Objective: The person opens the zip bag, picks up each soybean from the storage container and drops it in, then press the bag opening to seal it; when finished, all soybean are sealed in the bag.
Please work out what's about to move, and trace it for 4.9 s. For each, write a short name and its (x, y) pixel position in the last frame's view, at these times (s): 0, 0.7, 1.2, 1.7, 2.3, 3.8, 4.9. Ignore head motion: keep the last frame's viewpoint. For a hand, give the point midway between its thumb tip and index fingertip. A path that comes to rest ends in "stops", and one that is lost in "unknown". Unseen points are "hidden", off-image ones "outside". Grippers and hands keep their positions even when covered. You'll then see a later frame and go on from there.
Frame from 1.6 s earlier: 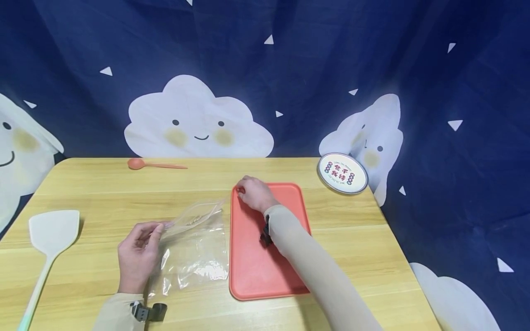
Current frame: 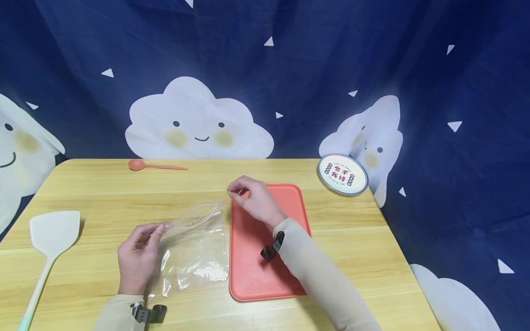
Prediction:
clear plastic zip bag: (192, 251) (192, 254) (192, 252) (190, 253) (189, 230) (247, 226) (246, 223)
small soybean: (229, 193) (195, 217) hidden hidden hidden hidden hidden
left hand: (158, 229) (159, 229) (157, 228) (146, 223) (133, 200) (226, 204) (206, 205)
right hand: (226, 193) (192, 218) (211, 203) (215, 207) (228, 190) (236, 203) (259, 198)

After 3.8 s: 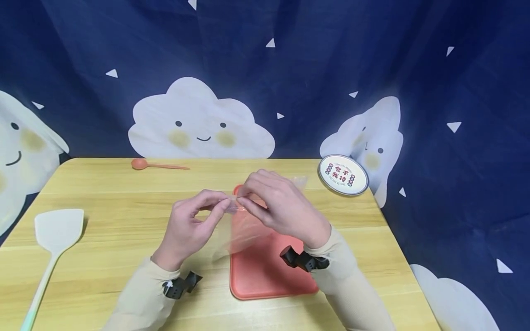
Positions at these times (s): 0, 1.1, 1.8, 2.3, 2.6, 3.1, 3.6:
clear plastic zip bag: (248, 223) (247, 221) (237, 219) (233, 220) (213, 226) (187, 237) (188, 241)
left hand: (228, 203) (208, 203) (190, 197) (183, 198) (157, 199) (150, 191) (159, 191)
right hand: (237, 201) (260, 196) (283, 196) (281, 194) (269, 197) (228, 192) (221, 193)

